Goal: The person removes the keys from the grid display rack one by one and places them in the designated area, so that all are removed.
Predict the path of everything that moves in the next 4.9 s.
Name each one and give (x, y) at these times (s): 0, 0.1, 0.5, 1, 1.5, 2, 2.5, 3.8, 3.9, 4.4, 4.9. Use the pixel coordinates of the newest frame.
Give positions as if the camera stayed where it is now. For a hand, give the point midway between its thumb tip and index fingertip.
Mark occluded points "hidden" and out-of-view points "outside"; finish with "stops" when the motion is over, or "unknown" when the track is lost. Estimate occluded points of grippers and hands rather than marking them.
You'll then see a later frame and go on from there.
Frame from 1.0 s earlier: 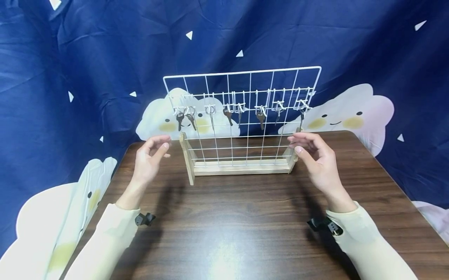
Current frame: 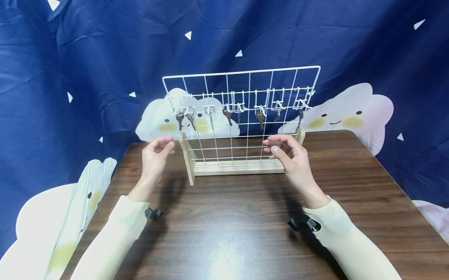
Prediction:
right hand: (276, 143) (273, 143) (264, 143) (253, 144) (239, 144) (226, 144) (216, 140) (190, 132) (189, 131) (188, 126) (188, 124)

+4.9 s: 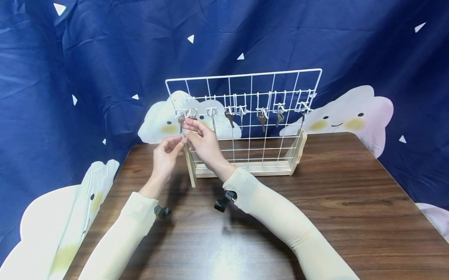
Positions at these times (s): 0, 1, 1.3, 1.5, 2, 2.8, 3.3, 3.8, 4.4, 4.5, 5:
metal key on a ring: (181, 121) (183, 126) (182, 126) (180, 126) (177, 127) (191, 144) (204, 155) (209, 165) (211, 183) (211, 186) (212, 193)
right hand: (191, 126) (189, 125) (189, 126) (188, 127) (185, 128) (199, 144) (213, 155) (217, 165) (219, 180) (220, 183) (220, 190)

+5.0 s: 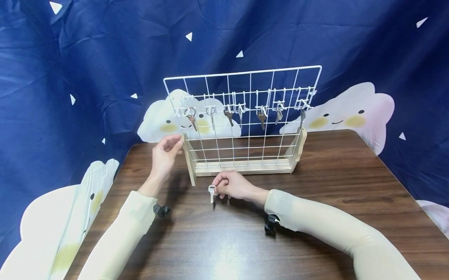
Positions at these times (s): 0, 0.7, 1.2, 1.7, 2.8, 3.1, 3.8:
metal key on a ring: (212, 192) (214, 198) stops
right hand: (219, 189) (222, 195) (225, 197) (225, 197) (222, 191) (219, 187) (213, 163)

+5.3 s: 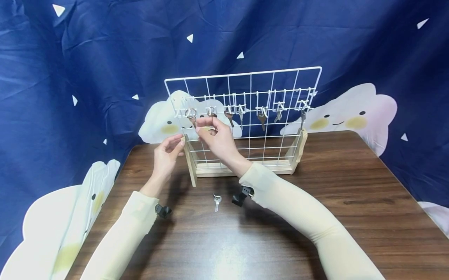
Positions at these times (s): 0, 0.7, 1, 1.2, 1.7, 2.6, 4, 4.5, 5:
metal key on a ring: (192, 121) (190, 119) (189, 120) (189, 120) (188, 121) (185, 123) (186, 127) (186, 131) (194, 146)
right hand: (202, 125) (198, 122) (197, 122) (195, 122) (196, 122) (194, 124) (195, 125) (195, 130) (202, 142)

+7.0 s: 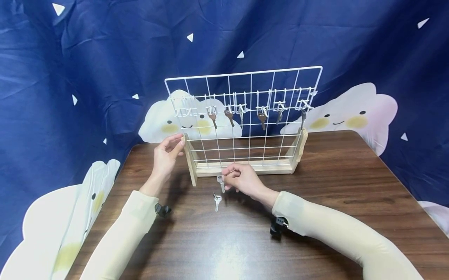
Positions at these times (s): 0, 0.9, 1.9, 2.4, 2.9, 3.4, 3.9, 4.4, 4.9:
metal key on a ring: (221, 181) (225, 196) stops
right hand: (227, 177) (230, 192) (233, 196) (234, 196) (235, 194) (232, 187) (227, 173) (223, 159) (222, 145)

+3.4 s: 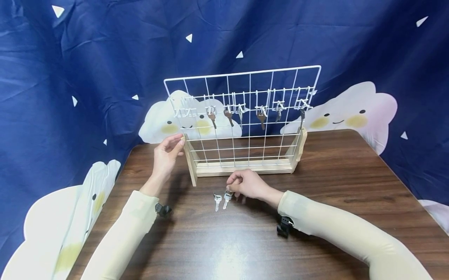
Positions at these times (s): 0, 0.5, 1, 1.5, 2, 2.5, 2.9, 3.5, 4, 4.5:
right hand: (232, 187) (226, 173) (223, 159) (222, 145) (221, 132) (220, 123) (219, 121) (215, 117) (214, 119) (215, 122)

